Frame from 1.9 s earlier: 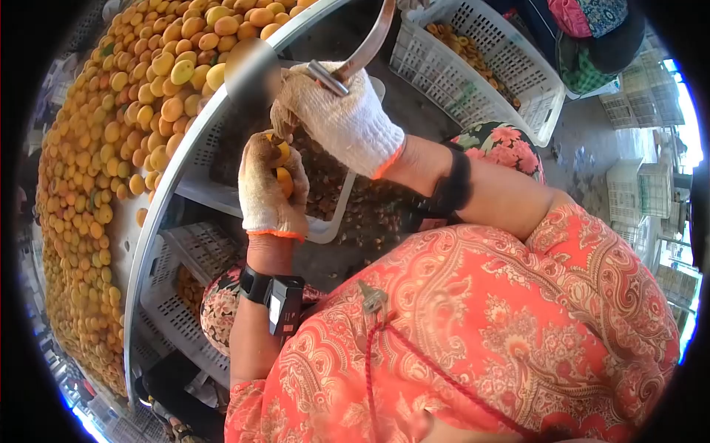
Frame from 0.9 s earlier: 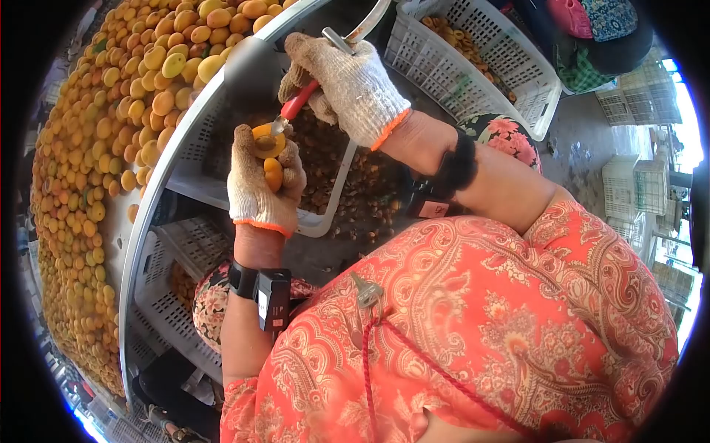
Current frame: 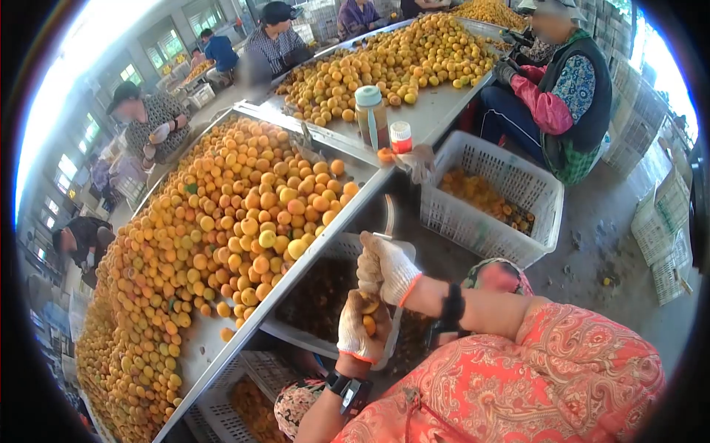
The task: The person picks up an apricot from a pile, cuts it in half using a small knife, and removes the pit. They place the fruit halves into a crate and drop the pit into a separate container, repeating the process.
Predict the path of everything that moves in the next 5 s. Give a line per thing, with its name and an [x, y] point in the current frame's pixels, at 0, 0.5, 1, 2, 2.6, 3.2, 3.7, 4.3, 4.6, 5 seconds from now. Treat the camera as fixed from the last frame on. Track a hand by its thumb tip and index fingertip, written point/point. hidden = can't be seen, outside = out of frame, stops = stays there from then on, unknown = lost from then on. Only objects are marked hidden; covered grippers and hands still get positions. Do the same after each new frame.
red-handled pitting knife: [384, 236] [391, 234] [389, 239] [375, 243] [347, 300] [344, 307] [343, 296] [341, 295] [353, 270] [362, 275]
halved apricot: [368, 318] [366, 313] [370, 316] [348, 317] [347, 330] [351, 334] [351, 331] [346, 329] [354, 324] [289, 341]
left hand: [350, 291]/[370, 297] [374, 299]/[377, 295] [380, 310]/[381, 293] [346, 304]/[355, 302] [336, 303]/[349, 301] [337, 307]/[353, 307] [333, 306]/[351, 302] [334, 301]/[346, 301] [351, 309]/[349, 295] [276, 324]/[287, 317]
right hand: [362, 233]/[375, 254] [368, 231]/[382, 254] [367, 236]/[377, 253] [359, 255]/[360, 259] [355, 319]/[348, 296] [353, 319]/[356, 309] [347, 311]/[355, 304] [348, 305]/[346, 299] [350, 287]/[348, 294] [367, 291]/[371, 276]

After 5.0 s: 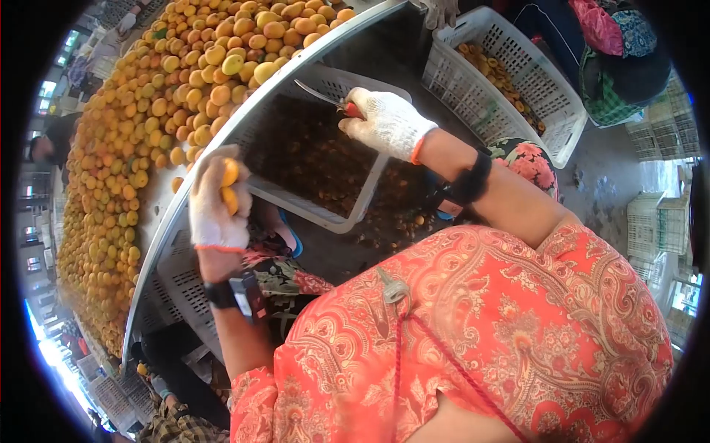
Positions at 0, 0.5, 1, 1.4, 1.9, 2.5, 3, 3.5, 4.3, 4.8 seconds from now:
red-handled pitting knife: [341, 106] [337, 116] [333, 139] [295, 176] [281, 249] [290, 314] [300, 327] [300, 317] [288, 310] [279, 304]
yellow-orange apricot: hidden hidden hidden hidden [198, 397] outside [219, 436] [220, 407] [231, 394] [217, 420]
left hand: [215, 160]/[232, 152] [127, 279]/[127, 281] [204, 132]/[197, 122] [169, 155]/[154, 144] [198, 409]/[180, 382] outside/[194, 440] outside/[204, 425] [238, 419]/[205, 392] [249, 406]/[217, 377] [242, 433]/[201, 402]
right hand: [344, 126]/[352, 111] [346, 133]/[353, 123] [343, 149]/[347, 139] [308, 183]/[312, 172] [291, 256]/[303, 254] [302, 320]/[312, 314] [312, 330]/[323, 327] [312, 321]/[325, 321] unknown

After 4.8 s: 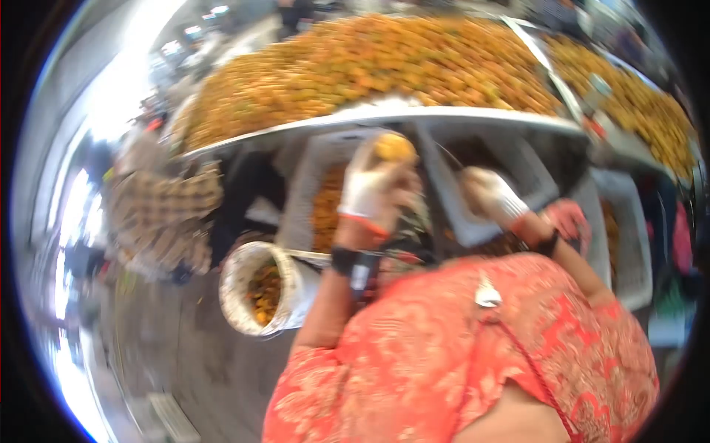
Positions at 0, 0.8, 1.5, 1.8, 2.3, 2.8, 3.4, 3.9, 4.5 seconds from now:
red-handled pitting knife: [461, 171] [463, 168] [471, 162] [477, 157] [474, 152] [470, 151] [459, 162] [475, 162] [472, 163]
yellow-orange apricot: [393, 150] [428, 146] [441, 131] [447, 128] [445, 132] [446, 139] [443, 138] [458, 133] [459, 136]
left hand: [404, 163]/[395, 139] [440, 160]/[431, 133] [449, 134]/[447, 124] [447, 127]/[455, 117] [451, 133]/[454, 127] [446, 134]/[455, 138] [428, 136]/[442, 127] [451, 132]/[458, 122] [435, 124]/[459, 127]
right hand: [465, 183]/[468, 193] [462, 185]/[470, 187] [466, 171]/[464, 168] [472, 168]/[470, 163] [469, 169]/[469, 165] [467, 166]/[465, 168] [455, 176]/[463, 169] [471, 177]/[478, 174] [468, 177]/[473, 160]

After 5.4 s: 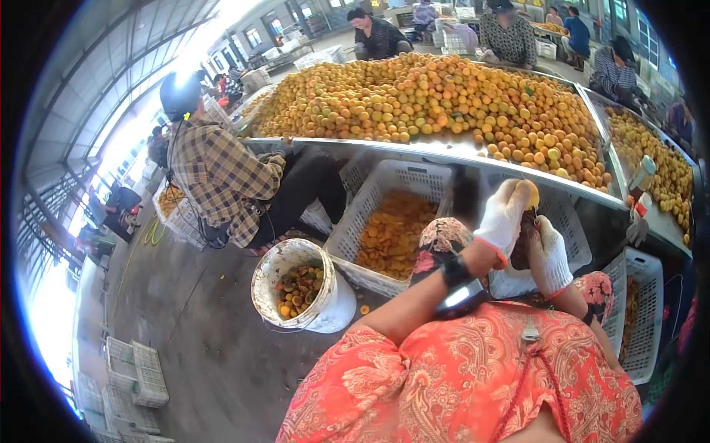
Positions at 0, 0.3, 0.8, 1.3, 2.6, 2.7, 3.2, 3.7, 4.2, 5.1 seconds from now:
red-handled pitting knife: [535, 216] [529, 213] [553, 179] [556, 177] [527, 193] [525, 194] [516, 211] [519, 208] [519, 220] [522, 251]
left hand: [522, 181]/[530, 184] [507, 182]/[525, 192] [541, 205]/[536, 192] [537, 201]/[540, 213] [511, 196]/[535, 200] [509, 194]/[534, 200] [516, 199]/[528, 227] [521, 204]/[543, 211] [522, 222]/[538, 239] [535, 240]/[533, 261]
right hand: [529, 227]/[528, 229] [523, 225]/[522, 212] [545, 183]/[541, 193] [542, 187]/[537, 191] [522, 192]/[530, 200] [520, 197]/[528, 204] [514, 217]/[523, 215] [519, 216]/[528, 214] [520, 231]/[527, 226] [527, 256]/[533, 247]

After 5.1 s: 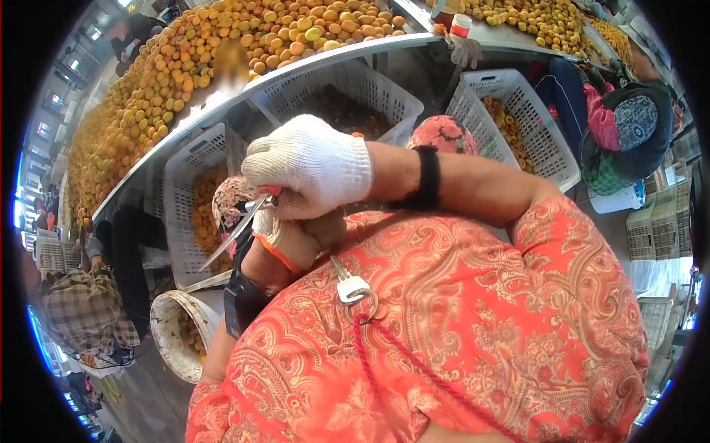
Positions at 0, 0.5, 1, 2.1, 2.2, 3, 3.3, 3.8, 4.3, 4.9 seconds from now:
red-handled pitting knife: [260, 202] [283, 106] [255, 106] [267, 99] [297, 90] [306, 111] [301, 103] [320, 85] [362, 39] outside
yellow-orange apricot: hidden [285, 153] [255, 160] [222, 180] [216, 189] [220, 183] [226, 149] [237, 162] [250, 173] [265, 146]
left hand: [293, 157]/[310, 181] [264, 146]/[296, 164] [237, 154]/[255, 151] [248, 189]/[242, 168] [221, 180]/[218, 154] [234, 170]/[231, 148] [246, 153]/[230, 128] [246, 154]/[241, 132] [268, 156]/[270, 150] [259, 107]/[271, 113]
right hand: [274, 199]/[269, 186] [273, 128]/[266, 124] [232, 125]/[236, 130] [233, 96]/[246, 107] [227, 90]/[238, 99] [223, 127]/[244, 143] [244, 81]/[247, 125] [264, 56]/[275, 103] [277, 32]/[290, 76] outside/[321, 28]

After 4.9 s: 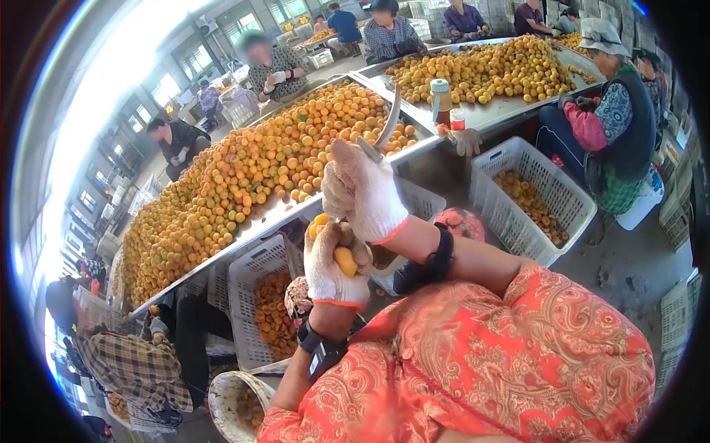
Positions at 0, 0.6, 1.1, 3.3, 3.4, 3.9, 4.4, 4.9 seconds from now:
red-handled pitting knife: [372, 153] [346, 239] [372, 168] [413, 161] [414, 160] [422, 148] [387, 210] [387, 213]
yellow-orange apricot: [333, 244] [336, 269] [338, 265] [396, 245] [393, 243] [403, 262] [360, 245] [364, 248]
left hand: [327, 222]/[334, 225] [343, 259]/[352, 251] [354, 258]/[355, 263] [422, 256]/[416, 244] [422, 253]/[415, 238] [405, 265]/[418, 253] [357, 225]/[375, 216] [374, 240]/[383, 225]
right hand: [336, 142]/[355, 180] [326, 156]/[354, 192] [344, 162]/[343, 184] [386, 169]/[391, 193] [387, 168]/[390, 191] [384, 155]/[392, 183] [373, 141]/[373, 169] [369, 144]/[375, 172]

